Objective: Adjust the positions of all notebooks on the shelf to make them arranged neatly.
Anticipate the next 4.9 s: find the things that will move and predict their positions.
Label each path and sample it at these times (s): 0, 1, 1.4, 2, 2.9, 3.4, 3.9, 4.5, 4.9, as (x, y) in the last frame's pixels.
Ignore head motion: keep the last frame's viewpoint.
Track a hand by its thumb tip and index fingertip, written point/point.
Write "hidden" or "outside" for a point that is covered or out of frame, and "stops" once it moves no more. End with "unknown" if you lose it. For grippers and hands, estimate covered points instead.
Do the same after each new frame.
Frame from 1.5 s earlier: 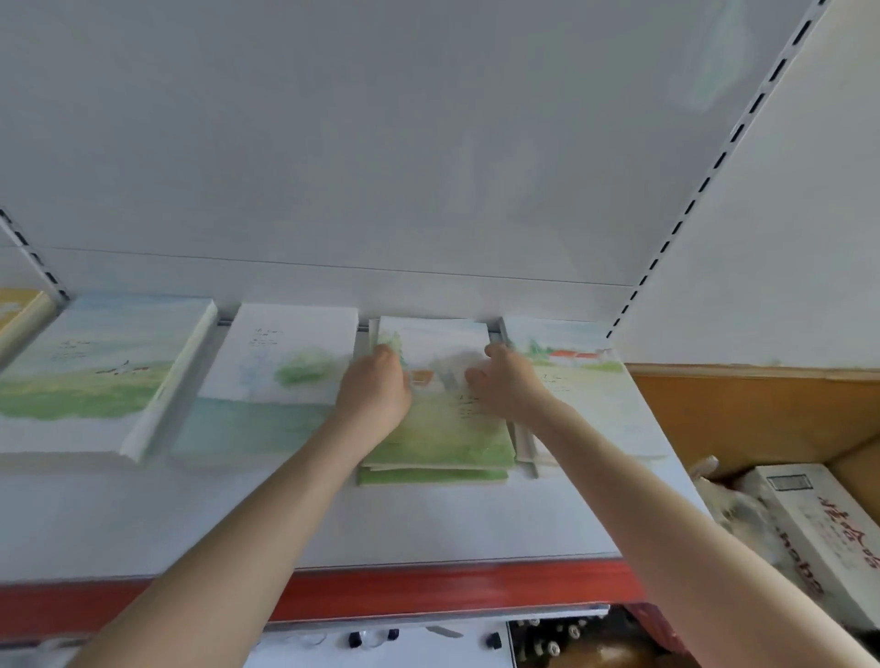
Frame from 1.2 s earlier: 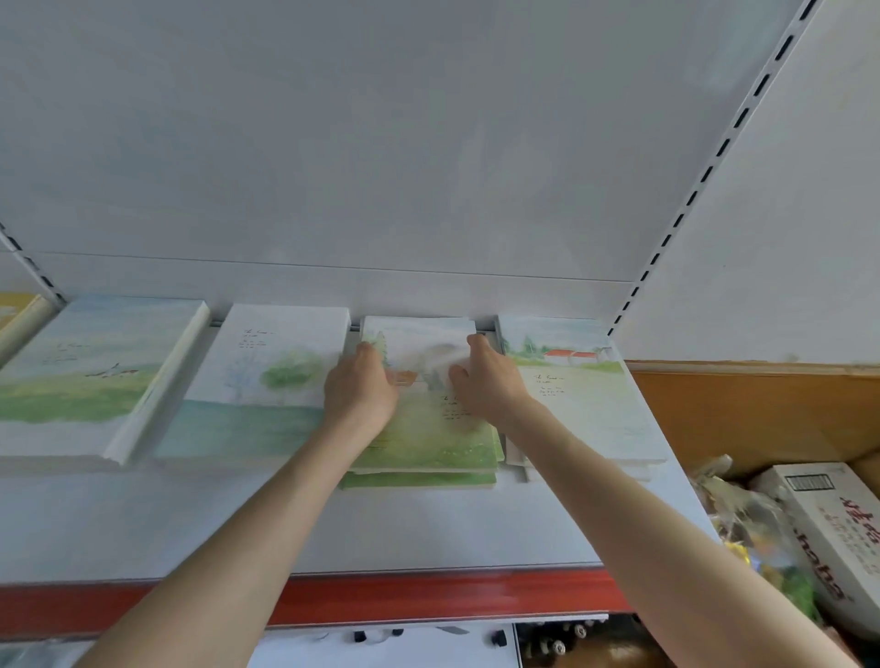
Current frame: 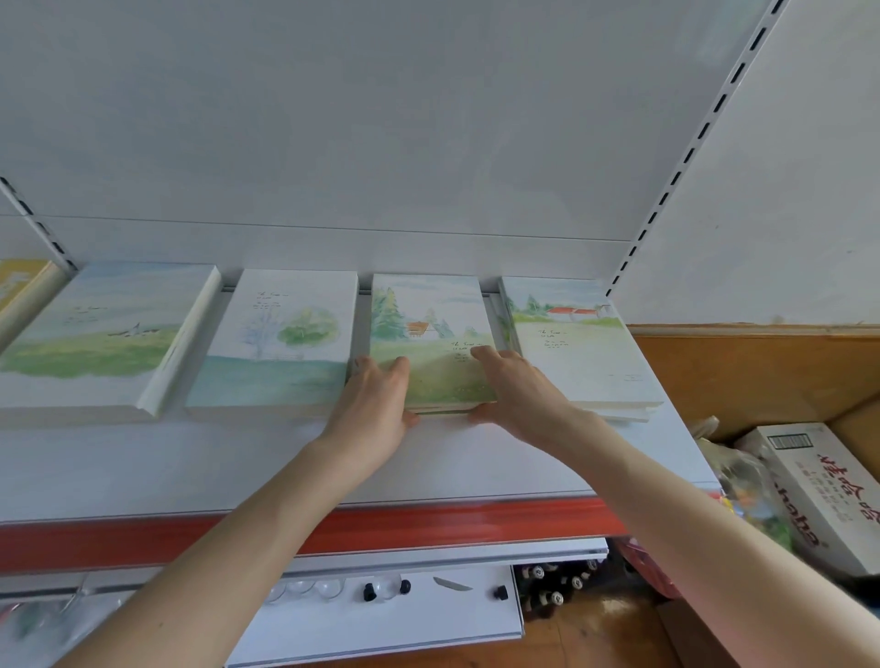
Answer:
left hand: (415, 413)/(401, 377) (411, 412)/(396, 380) (403, 325)/(387, 321) (406, 316)/(389, 309) (422, 423)/(402, 383) (378, 405)/(393, 391) (383, 401)/(394, 385) (376, 395)/(385, 392) (379, 397)/(382, 393)
right hand: (469, 412)/(473, 359) (475, 411)/(469, 370) (484, 331)/(487, 316) (475, 312)/(478, 294) (469, 422)/(473, 367) (466, 410)/(473, 357) (475, 408)/(470, 351) (492, 404)/(491, 379) (476, 406)/(477, 374)

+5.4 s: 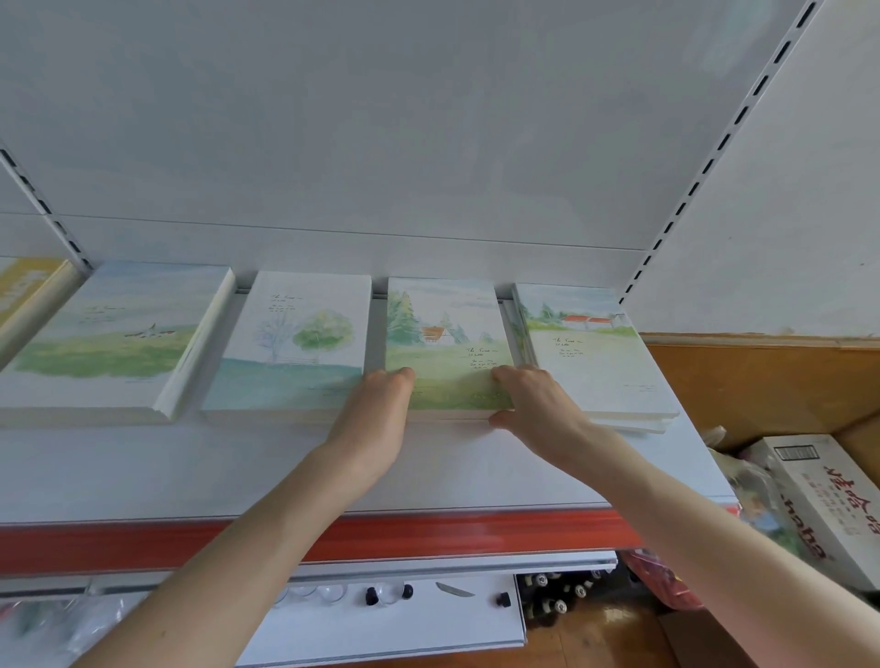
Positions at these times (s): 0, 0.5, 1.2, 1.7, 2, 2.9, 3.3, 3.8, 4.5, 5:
left hand: (385, 400)/(399, 399) (394, 409)/(398, 399) (411, 333)/(399, 338) (406, 321)/(395, 314) (407, 321)/(398, 319) (407, 402)/(404, 394) (408, 404)/(405, 396) (443, 406)/(410, 380) (408, 399)/(402, 402) (401, 399)/(399, 401)
right hand: (491, 413)/(500, 397) (497, 417)/(501, 389) (501, 341)/(506, 329) (487, 318)/(489, 317) (482, 321)/(487, 321) (492, 416)/(500, 386) (515, 410)/(505, 390) (475, 416)/(495, 385) (514, 402)/(511, 391) (514, 404)/(512, 391)

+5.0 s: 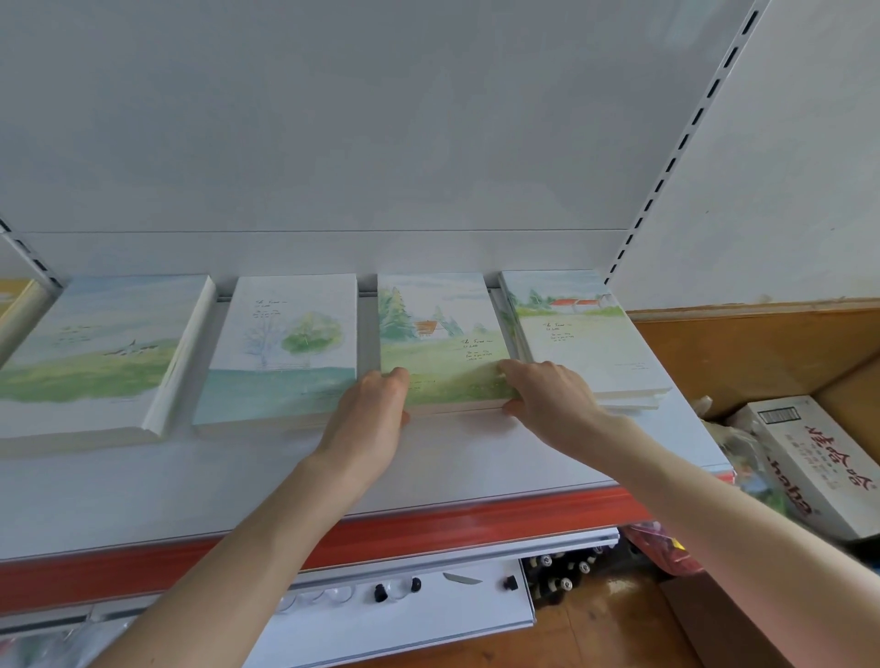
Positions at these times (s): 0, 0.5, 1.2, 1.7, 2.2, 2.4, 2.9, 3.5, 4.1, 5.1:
cream notebook stack with red-roofed houses cover: (577, 331) (577, 331) (579, 332) (576, 331) (590, 332) (589, 333) (585, 330) (588, 331) (601, 331) (599, 330)
left hand: (396, 396)/(395, 399) (405, 399)/(403, 397) (547, 319)/(533, 326) (559, 319)/(538, 331) (572, 400)/(568, 365) (560, 392)/(565, 368) (558, 393)/(559, 375) (558, 392)/(576, 385) (570, 395)/(574, 388) (559, 391)/(561, 380)
right hand: (510, 392)/(507, 379) (516, 397)/(503, 369) (633, 322)/(641, 320) (610, 323)/(615, 305) (645, 403)/(631, 327) (643, 404)/(627, 328) (638, 400)/(621, 328) (641, 399)/(620, 332) (645, 400)/(639, 332) (661, 398)/(637, 337)

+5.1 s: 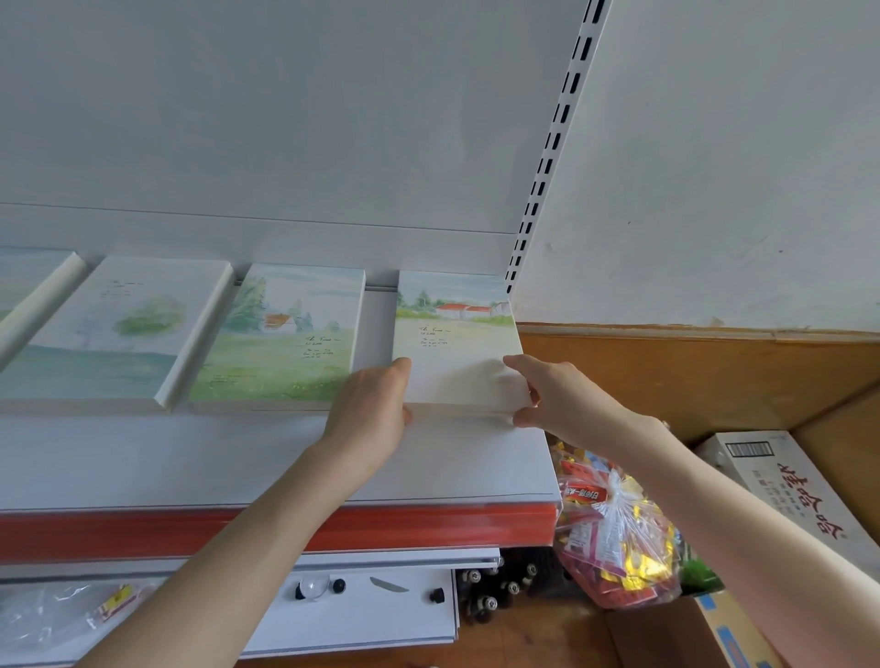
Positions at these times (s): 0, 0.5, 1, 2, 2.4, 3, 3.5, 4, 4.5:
left hand: (396, 399)/(396, 387) (433, 380)/(401, 359) (410, 336)/(396, 324) (410, 408)/(399, 364) (395, 400)/(394, 376) (380, 403)/(387, 381) (388, 400)/(397, 376) (412, 398)/(392, 376) (396, 331)/(389, 308)
right hand: (508, 415)/(500, 349) (507, 412)/(502, 348) (505, 333)/(504, 299) (491, 417)/(492, 349) (501, 410)/(491, 359) (516, 405)/(496, 359) (511, 404)/(496, 362) (504, 400)/(497, 361) (492, 332)/(495, 306)

